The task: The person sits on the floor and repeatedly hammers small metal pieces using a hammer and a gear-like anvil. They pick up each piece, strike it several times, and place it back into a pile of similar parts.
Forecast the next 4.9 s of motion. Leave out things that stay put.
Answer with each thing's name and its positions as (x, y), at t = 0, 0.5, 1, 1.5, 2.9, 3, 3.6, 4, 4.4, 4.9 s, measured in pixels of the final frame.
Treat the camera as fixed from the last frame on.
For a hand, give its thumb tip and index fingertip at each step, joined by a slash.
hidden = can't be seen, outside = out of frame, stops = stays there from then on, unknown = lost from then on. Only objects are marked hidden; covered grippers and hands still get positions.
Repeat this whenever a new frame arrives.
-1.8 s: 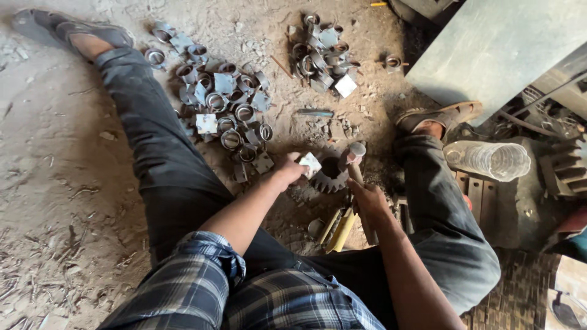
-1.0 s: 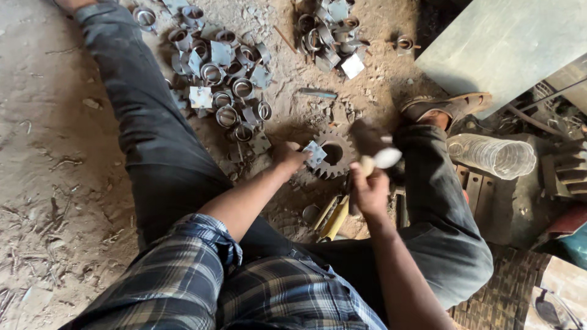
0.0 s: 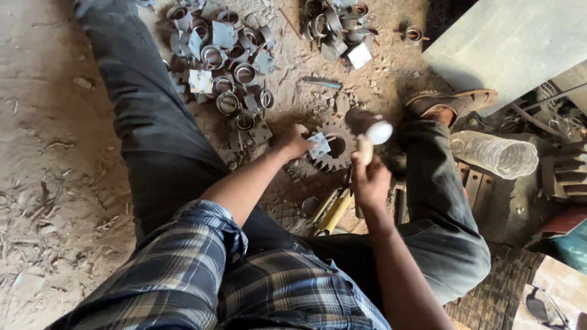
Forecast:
wooden-handled hammer: (365, 149) (354, 153) (345, 156) (342, 156) (343, 154) (344, 153) (364, 149) (348, 154) (344, 158) (351, 151)
left hand: (316, 146)/(308, 136) (314, 152)/(303, 149) (309, 151)/(307, 146) (309, 151)/(310, 149) (314, 151)/(303, 133) (309, 153)/(300, 140) (312, 149)/(308, 154) (312, 147)/(306, 149) stops
right hand: (353, 155)/(353, 162) (349, 159)/(348, 174) (342, 159)/(342, 178) (334, 162)/(337, 176) (338, 159)/(342, 176) (338, 158)/(341, 177) (358, 154)/(353, 165) (341, 157)/(347, 173) (335, 165)/(342, 177) (346, 158)/(345, 175)

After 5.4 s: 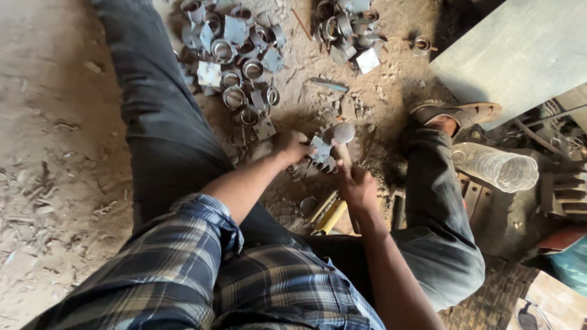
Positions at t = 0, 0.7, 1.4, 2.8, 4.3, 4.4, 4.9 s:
wooden-handled hammer: (344, 157) (345, 159) (341, 159) (340, 157) (353, 164) (345, 167) (327, 162)
square metal plate with ring: (319, 148) (319, 151) (317, 149) (315, 149) (311, 128) (302, 117) (345, 33)
left hand: (314, 151)/(310, 149) (317, 153)/(299, 144) (314, 149)/(300, 141) (312, 153)/(310, 154) (305, 133)/(304, 130) (297, 123)/(298, 124) (333, 39)/(320, 29)
right hand: (341, 160)/(343, 177) (338, 163)/(338, 181) (337, 161)/(340, 178) (340, 160)/(337, 178) (348, 177)/(350, 187) (342, 176)/(343, 165) (321, 174)/(326, 171)

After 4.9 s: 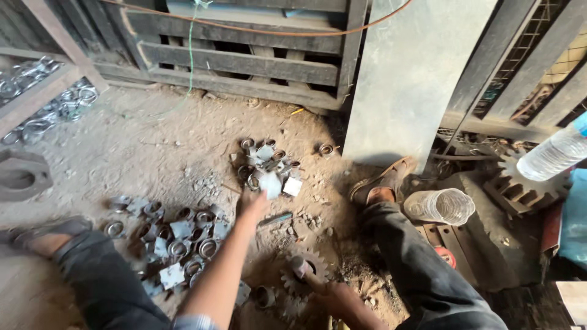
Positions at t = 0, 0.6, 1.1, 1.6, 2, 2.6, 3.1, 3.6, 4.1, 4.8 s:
wooden-handled hammer: (313, 280) (317, 277) (314, 273) (316, 277) (313, 274) (329, 260) (326, 257) (321, 274) (316, 273) (323, 260)
square metal plate with ring: (241, 293) (241, 293) (241, 293) (240, 291) (244, 268) (290, 271) (288, 268) (284, 277) (282, 279) (278, 273)
left hand: (265, 191)/(255, 188) (237, 274)/(233, 267) (248, 280)/(251, 274) (245, 285)/(245, 285) (246, 271)/(246, 265) (293, 274)/(289, 276) (293, 268)/(288, 266) (292, 269)/(287, 270) (295, 267)/(286, 268) (289, 271)/(289, 275)
right hand: (313, 295)/(317, 288) (320, 300)/(323, 296) (311, 286)/(322, 290) (313, 288)/(326, 292) (311, 283)/(320, 289) (323, 268)/(332, 270) (323, 262)/(330, 273) (319, 282)/(327, 288) (313, 279)/(322, 284) (319, 266)/(327, 278)

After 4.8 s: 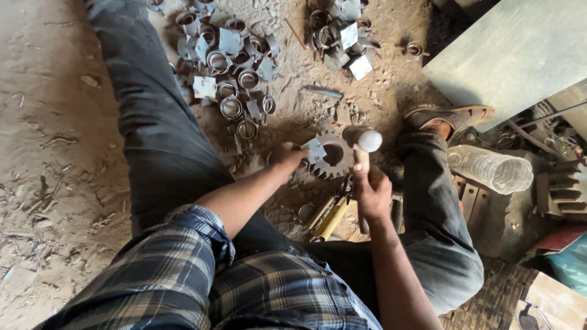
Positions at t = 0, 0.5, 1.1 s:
wooden-handled hammer: (361, 161) (352, 163) (343, 169)
right hand: (356, 165)/(353, 179) (348, 165)/(346, 179) (334, 177)/(343, 182)

